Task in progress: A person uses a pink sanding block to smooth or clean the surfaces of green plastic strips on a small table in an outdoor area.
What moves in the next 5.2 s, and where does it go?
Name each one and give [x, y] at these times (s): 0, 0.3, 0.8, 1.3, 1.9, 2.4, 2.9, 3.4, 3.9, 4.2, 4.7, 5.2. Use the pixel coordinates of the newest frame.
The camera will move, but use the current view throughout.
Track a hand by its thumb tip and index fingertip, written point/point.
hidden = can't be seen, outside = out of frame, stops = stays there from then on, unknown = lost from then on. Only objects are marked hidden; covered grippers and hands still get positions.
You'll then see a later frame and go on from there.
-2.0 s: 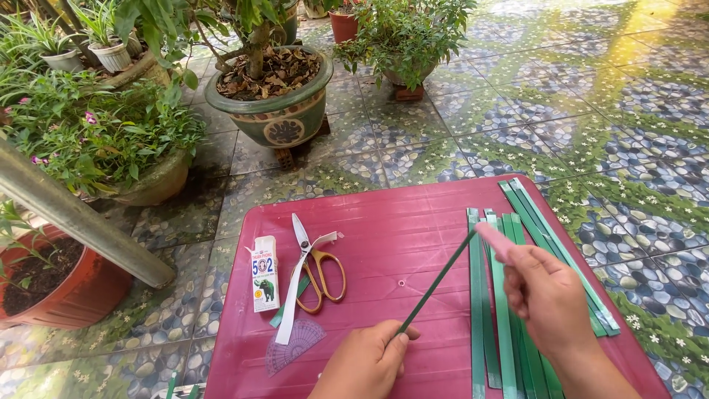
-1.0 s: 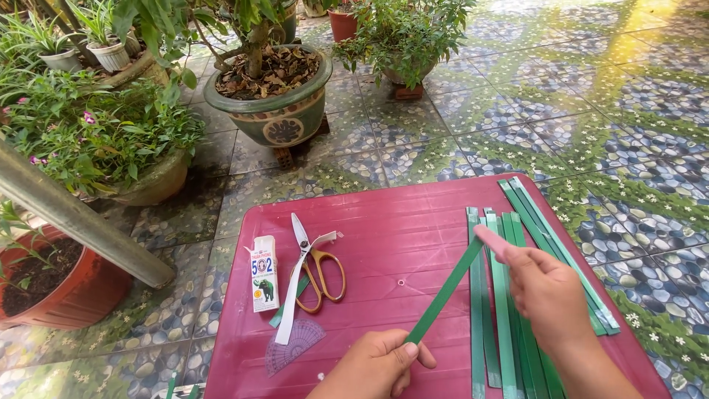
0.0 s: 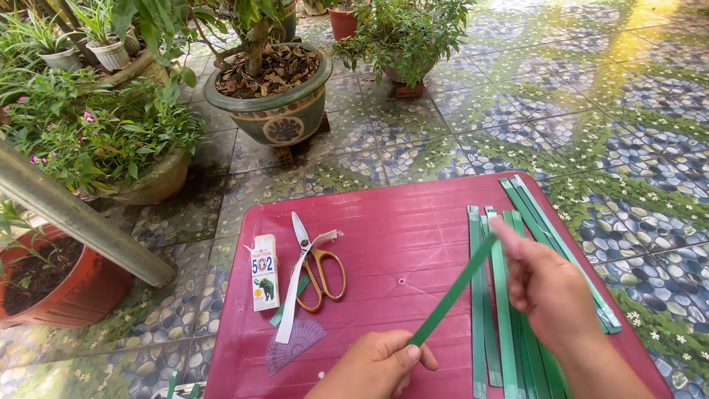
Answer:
pink sanding block: [508, 237] [471, 315] [447, 307] [431, 298] [475, 255] [497, 240] [513, 231] [490, 243] [434, 312] [435, 315] [498, 240] [499, 241]
green plastic strip: [452, 294] [508, 360] [443, 330] [445, 277] [455, 276] [459, 280] [463, 288] [452, 293] [464, 273] [462, 258] [457, 269] [457, 271]
left hand: [417, 351]/[432, 368] [426, 352]/[436, 352] [408, 320]/[407, 297] [413, 343]/[434, 337] [409, 341]/[429, 344] [410, 343]/[431, 346] [412, 346]/[432, 351] [412, 345]/[431, 348] [414, 338]/[435, 342] [400, 314]/[424, 335] [410, 329]/[418, 335] [410, 332]/[421, 334]
right hand: [518, 242]/[491, 228] [481, 298]/[468, 323] [463, 306]/[448, 316] [445, 300]/[446, 315] [488, 264]/[479, 280] [506, 251]/[482, 255] [525, 241]/[512, 256] [497, 249]/[498, 281] [451, 308]/[459, 327] [453, 311]/[459, 329] [509, 249]/[501, 267] [508, 247]/[499, 259]

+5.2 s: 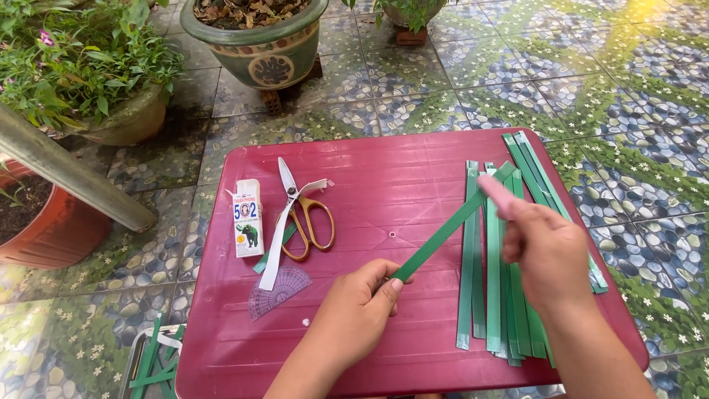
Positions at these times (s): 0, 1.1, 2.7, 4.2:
pink sanding block: [498, 196] [493, 209] [457, 223] [437, 242]
green plastic strip: [452, 225] [450, 212] [474, 242] [463, 246]
left hand: [397, 284]/[408, 286] [393, 279]/[409, 280] [77, 165]/[77, 124] [413, 275]/[412, 253]
right hand: [508, 203]/[496, 215] [517, 209]/[477, 199] [477, 226]/[465, 236] [456, 242]/[446, 254]

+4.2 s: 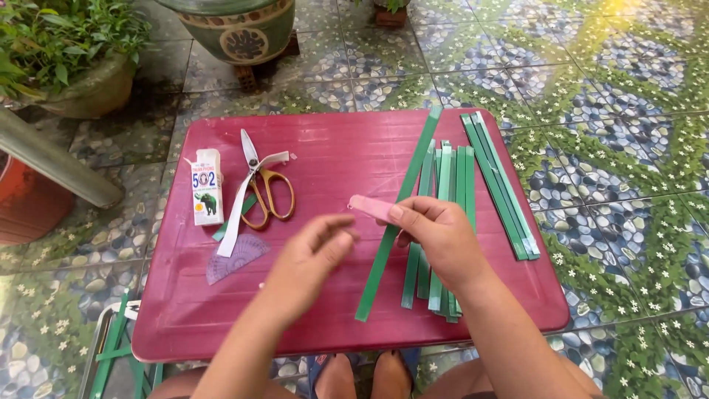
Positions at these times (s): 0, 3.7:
pink sanding block: [376, 209] [395, 185]
right hand: [392, 209]/[383, 221] [411, 193]/[401, 197]

